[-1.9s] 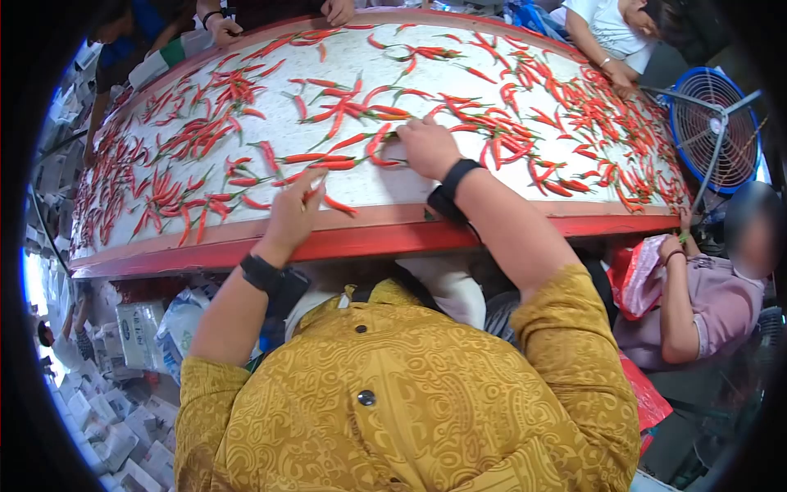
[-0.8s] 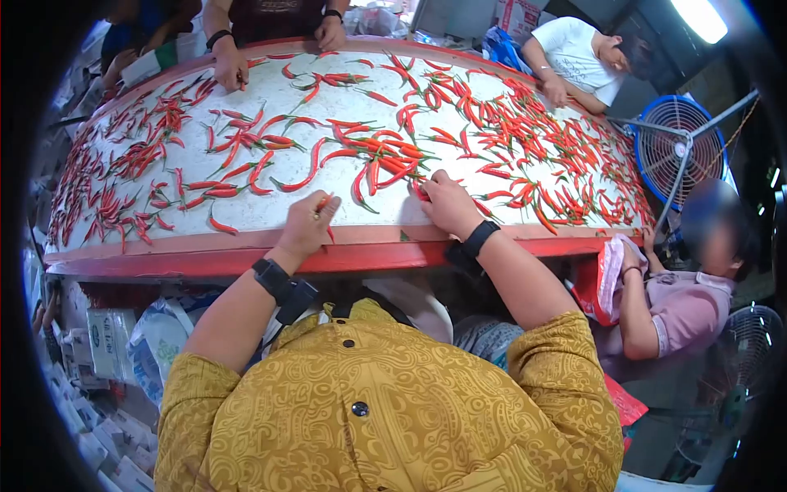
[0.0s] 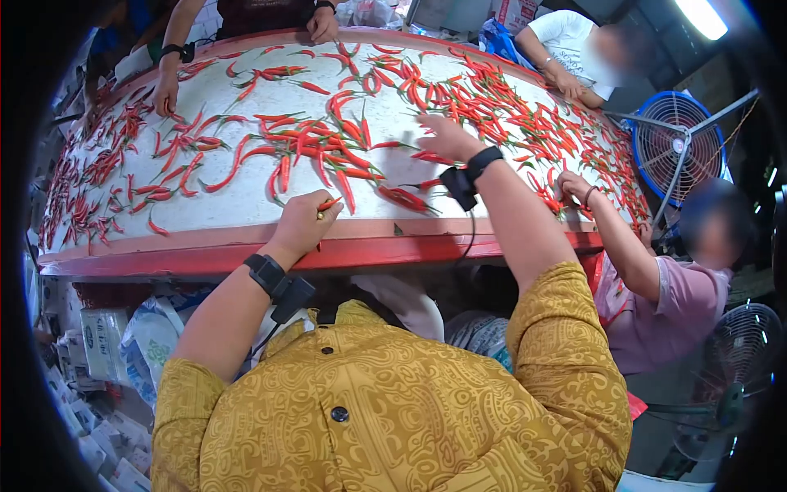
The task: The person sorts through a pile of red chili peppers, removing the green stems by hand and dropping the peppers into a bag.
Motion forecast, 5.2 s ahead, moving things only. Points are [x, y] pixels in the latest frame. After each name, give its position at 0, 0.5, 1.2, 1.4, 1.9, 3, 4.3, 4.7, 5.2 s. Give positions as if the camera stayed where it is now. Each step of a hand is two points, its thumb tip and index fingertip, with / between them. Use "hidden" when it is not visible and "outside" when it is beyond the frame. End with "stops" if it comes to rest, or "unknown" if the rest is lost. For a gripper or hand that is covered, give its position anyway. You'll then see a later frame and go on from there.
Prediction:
bunch of red chili peppers: [323, 214] [377, 213] [445, 209] [464, 207] [498, 214] [553, 212] [598, 219] [606, 220] [615, 222]
left hand: [340, 206]/[326, 208] [394, 207]/[382, 208] [457, 204]/[445, 205] [475, 205]/[464, 205] [503, 218]/[499, 209] [556, 213]/[553, 206] [600, 220]/[599, 215] [608, 224]/[608, 213] [615, 224]/[617, 215]
right hand: [418, 144]/[417, 121] [446, 154]/[436, 130] [509, 187]/[502, 186] [520, 209]/[507, 202] [528, 173]/[519, 164] [579, 192]/[573, 189] [610, 206]/[606, 194] [604, 199]/[598, 187] [620, 205]/[619, 193]

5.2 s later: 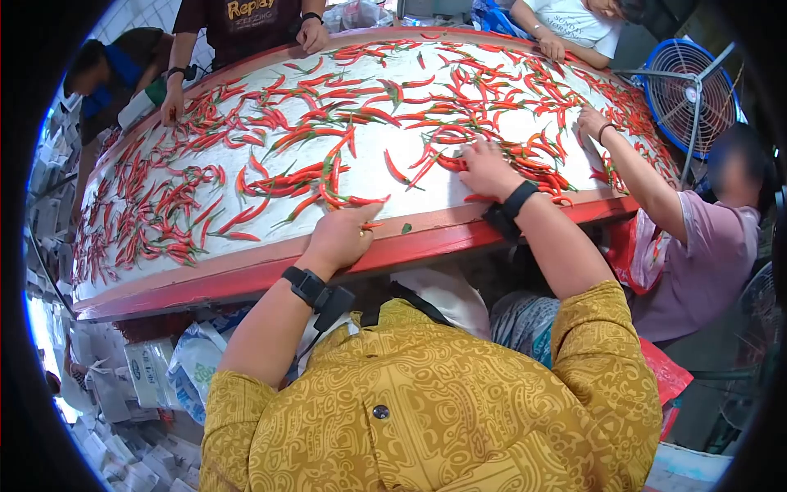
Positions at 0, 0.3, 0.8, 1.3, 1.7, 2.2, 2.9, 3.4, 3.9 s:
bunch of red chili peppers: [368, 226] [391, 217] [439, 205] [488, 201] [517, 193] [544, 190] [577, 187] [595, 183] [609, 180]
left hand: [367, 231]/[382, 206] [390, 221]/[397, 194] [441, 210]/[443, 193] [487, 206]/[490, 187] [519, 195]/[520, 184] [546, 192]/[542, 176] [577, 188]/[577, 180] [596, 186]/[595, 179] [610, 182]/[607, 170]
right hand: [464, 171]/[462, 147] [426, 186]/[405, 165] [544, 166]/[536, 158] [545, 204]/[536, 196] [580, 192]/[573, 183] [580, 171]/[568, 165] [571, 128]/[567, 117] [616, 184]/[609, 182] [637, 168]/[631, 166]

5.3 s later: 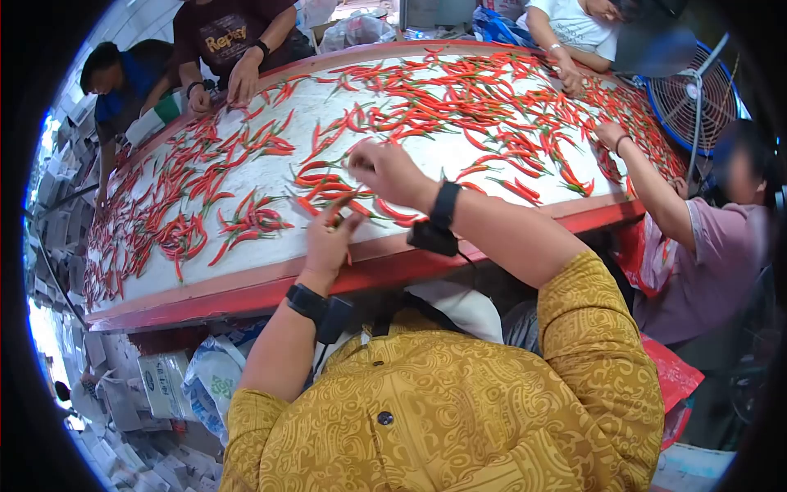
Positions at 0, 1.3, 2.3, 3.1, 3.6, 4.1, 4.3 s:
bunch of red chili peppers: [343, 225] [473, 201] [538, 189] [589, 192] [599, 180] [619, 180] [632, 200]
left hand: [355, 210]/[356, 208] [474, 175]/[481, 185] [545, 192]/[538, 193] [590, 197]/[587, 194] [603, 183]/[598, 181] [619, 168]/[618, 172] [630, 187]/[631, 195]
right hand: [353, 172]/[355, 165] [501, 195]/[495, 182] [544, 121]/[539, 112] [594, 152]/[590, 152] [540, 125]/[531, 117] [641, 197]/[634, 186] [654, 196]/[649, 188]

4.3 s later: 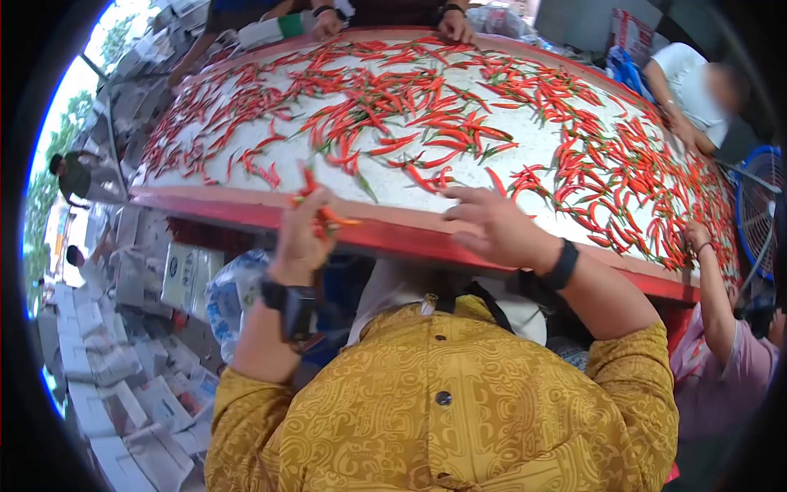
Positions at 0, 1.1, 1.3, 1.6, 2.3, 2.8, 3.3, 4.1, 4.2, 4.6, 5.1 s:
left hand: [319, 191]/[319, 203] [261, 173]/[259, 177] [273, 174]/[264, 173] [293, 173]/[283, 171] [366, 357]/[355, 348] [639, 250]/[640, 238] [674, 210]/[675, 194] [680, 215]/[672, 202] [685, 213]/[682, 202] [701, 247]/[696, 238] [720, 276]/[723, 264]
right hand: [463, 239]/[449, 218] [608, 264]/[605, 243] [613, 265]/[611, 248] [629, 269]/[626, 255] [667, 279]/[670, 267] [686, 277]/[687, 263] [699, 280]/[703, 266] [712, 284]/[716, 273] [714, 285]/[717, 273] [721, 288]/[724, 279] [730, 290]/[733, 284]

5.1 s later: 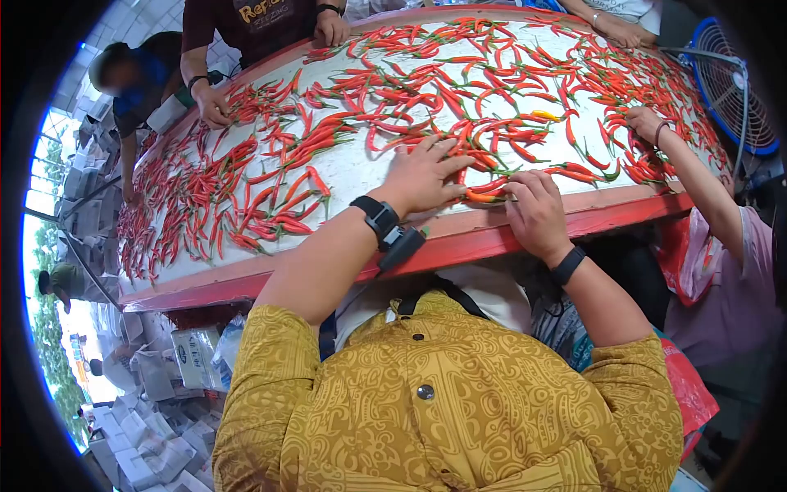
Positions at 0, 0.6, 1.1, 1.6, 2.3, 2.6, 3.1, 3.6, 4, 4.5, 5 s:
bunch of green chili stems: hidden hidden hidden hidden hidden hidden hidden [627, 117] [606, 117] [650, 131] [663, 105]
left hand: [458, 188]/[465, 158] [430, 175]/[433, 166] [509, 137]/[510, 126] [527, 132]/[529, 112] [572, 181]/[579, 160] [622, 157]/[630, 144] [622, 144]/[622, 141] [627, 124]/[622, 119] [609, 123]/[603, 117] [655, 135]/[647, 123] [665, 107]/[662, 101]
right hand: [510, 204]/[511, 188] [568, 194]/[567, 180] [605, 188]/[603, 177] [631, 185]/[630, 174] [662, 181]/[662, 172] [674, 179]/[675, 170] [687, 178]/[687, 169] [698, 177]/[698, 168] [704, 177]/[704, 169] [712, 177]/[712, 169] [719, 178]/[718, 171]

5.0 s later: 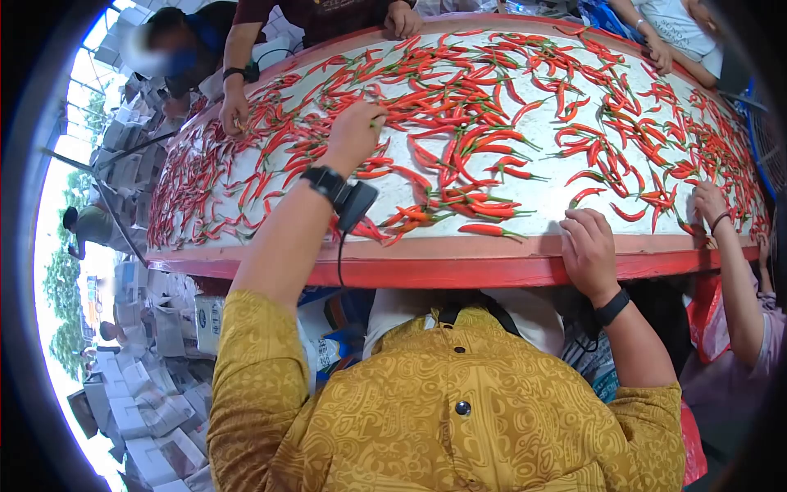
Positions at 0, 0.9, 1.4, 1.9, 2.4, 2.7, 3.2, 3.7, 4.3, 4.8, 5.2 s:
bunch of green chili stems: [375, 121] [411, 139] [430, 159] [534, 127] [591, 146] [618, 130] [624, 124] [649, 158] [691, 178] [711, 169] [731, 175]
left hand: [381, 122]/[383, 114] [420, 141]/[415, 127] [424, 157]/[427, 140] [544, 132]/[531, 117] [592, 149]/[582, 140] [623, 129]/[612, 128] [628, 131]/[620, 119] [650, 169]/[646, 159] [692, 185]/[689, 177] [712, 176]/[708, 165] [733, 180]/[732, 169]
right hand: [569, 238]/[568, 223] [645, 235]/[645, 222] [680, 232]/[680, 219] [692, 234]/[693, 225] [710, 234]/[710, 225] [717, 234]/[717, 226] [731, 235]/[731, 227] [740, 235]/[741, 228] [750, 235]/[750, 228] [755, 236]/[756, 229] [759, 236]/[759, 229]

